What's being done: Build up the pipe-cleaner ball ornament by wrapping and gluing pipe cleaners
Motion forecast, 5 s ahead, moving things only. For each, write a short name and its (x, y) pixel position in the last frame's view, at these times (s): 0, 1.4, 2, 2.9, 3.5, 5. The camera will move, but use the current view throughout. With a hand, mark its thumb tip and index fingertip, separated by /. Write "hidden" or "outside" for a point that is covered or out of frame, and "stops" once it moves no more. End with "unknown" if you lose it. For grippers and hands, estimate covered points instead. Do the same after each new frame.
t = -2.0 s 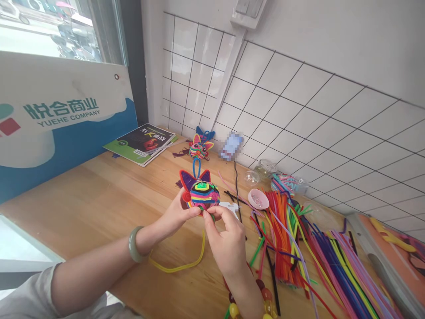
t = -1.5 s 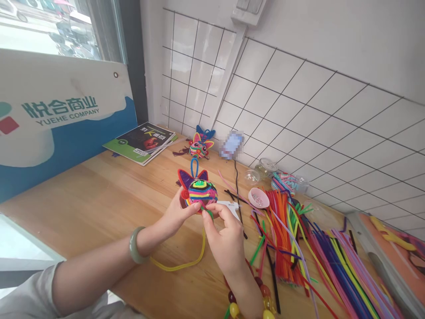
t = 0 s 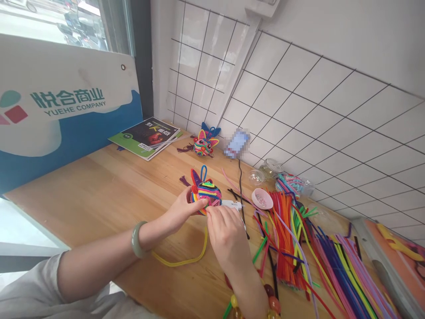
green pipe cleaner: hidden (221, 218) (222, 219) (217, 211) (213, 206) (220, 219)
left hand: (209, 200)/(211, 189) (208, 197)/(212, 191) (208, 198)/(212, 193) (210, 199)/(214, 194) (203, 193)/(215, 191) (205, 195)/(210, 186)
right hand: (213, 212)/(205, 213) (216, 210)/(211, 211) (211, 208)/(212, 209) (213, 209)/(212, 209) (216, 208)/(216, 208) (223, 209)/(217, 209)

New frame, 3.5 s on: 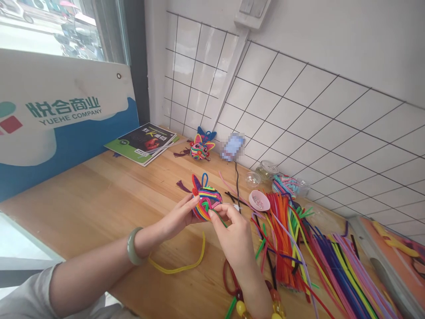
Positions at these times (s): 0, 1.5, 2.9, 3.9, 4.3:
green pipe cleaner: (209, 210) (216, 223) (204, 229) (209, 223) (210, 219)
right hand: (212, 211)/(213, 211) (219, 212)/(213, 213) (205, 223)/(200, 224) (211, 219)/(208, 215) (213, 216)/(204, 212)

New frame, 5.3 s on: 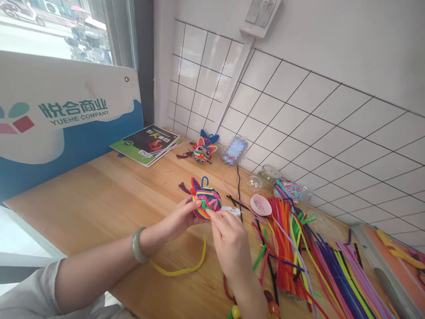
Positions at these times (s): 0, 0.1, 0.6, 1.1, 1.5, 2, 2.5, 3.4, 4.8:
green pipe cleaner: (207, 208) (206, 207) (205, 205) (204, 204) (202, 202) (209, 211) (209, 220) (206, 207) (208, 215)
right hand: (216, 217)/(204, 211) (215, 218)/(203, 210) (214, 218)/(203, 210) (214, 217)/(204, 210) (213, 217)/(205, 207) (214, 214)/(208, 213) (212, 213)/(208, 212) (213, 216)/(205, 210) (223, 211)/(218, 206)

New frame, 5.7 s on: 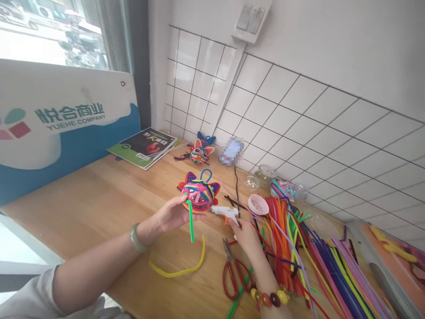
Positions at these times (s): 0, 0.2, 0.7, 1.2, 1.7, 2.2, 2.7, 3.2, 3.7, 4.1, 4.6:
green pipe cleaner: (191, 220) (192, 212) (198, 210) (207, 222) (202, 216) (196, 213) (200, 218) stops
white hot glue gun: (229, 214) (242, 207) (250, 216) (229, 228) (235, 230) (230, 226) (220, 231) stops
left hand: (187, 196)/(202, 195) (186, 191)/(199, 190) (189, 191)/(200, 191) (202, 206)/(204, 194) (197, 198)/(201, 192) (192, 192)/(201, 191) (194, 196)/(202, 192) stops
right hand: (230, 217)/(232, 228) (242, 213)/(240, 221) (238, 224)/(232, 229) (209, 229)/(212, 234) (212, 230)/(215, 231) (220, 231)/(216, 230) (214, 237)/(214, 233) (215, 238)/(215, 235) stops

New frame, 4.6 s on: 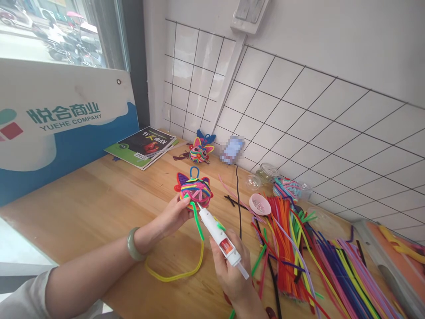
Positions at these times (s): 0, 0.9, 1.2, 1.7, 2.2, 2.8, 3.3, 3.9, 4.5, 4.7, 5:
green pipe cleaner: (197, 220) (198, 221) (197, 220) (197, 220) (191, 212) (194, 209) (196, 205) (194, 203) (192, 199) stops
white hot glue gun: (218, 235) (217, 235) (217, 235) (217, 235) (254, 219) (230, 214) stops
left hand: (191, 198)/(200, 192) (191, 197)/(201, 193) (191, 197)/(202, 192) (191, 197)/(202, 192) (188, 191)/(199, 191) (185, 188)/(194, 184) (191, 195)/(198, 188) (192, 196)/(201, 191) (194, 197)/(204, 193) (190, 197)/(206, 194) (192, 202)/(205, 193)
right hand: (215, 241)/(216, 240) (214, 241)/(215, 240) (214, 241)/(215, 241) (215, 241)/(216, 239) (249, 225)/(236, 228) (227, 213)/(232, 220) (202, 217)/(195, 209) (205, 216)/(197, 207) stops

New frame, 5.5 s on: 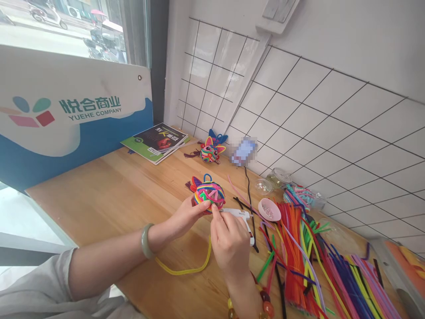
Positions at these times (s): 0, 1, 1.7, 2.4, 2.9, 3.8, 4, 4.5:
multicolored pipe-cleaner ball ornament: (209, 195) (209, 195) (208, 194) (207, 193) (211, 197) (214, 204) stops
green pipe cleaner: (203, 197) (204, 198) (202, 197) (207, 203) (208, 205) (212, 213) (212, 214) (215, 216)
left hand: (212, 202)/(219, 195) (210, 203)/(218, 194) (209, 200)/(213, 192) (206, 196)/(213, 191) (210, 202)/(218, 198) (214, 207)/(222, 203) stops
right hand: (219, 217)/(211, 206) (215, 217)/(210, 207) (214, 217)/(209, 207) (213, 218)/(208, 207) (216, 218)/(210, 212) (221, 218)/(215, 221) (220, 217)/(219, 223) (221, 219)/(223, 222)

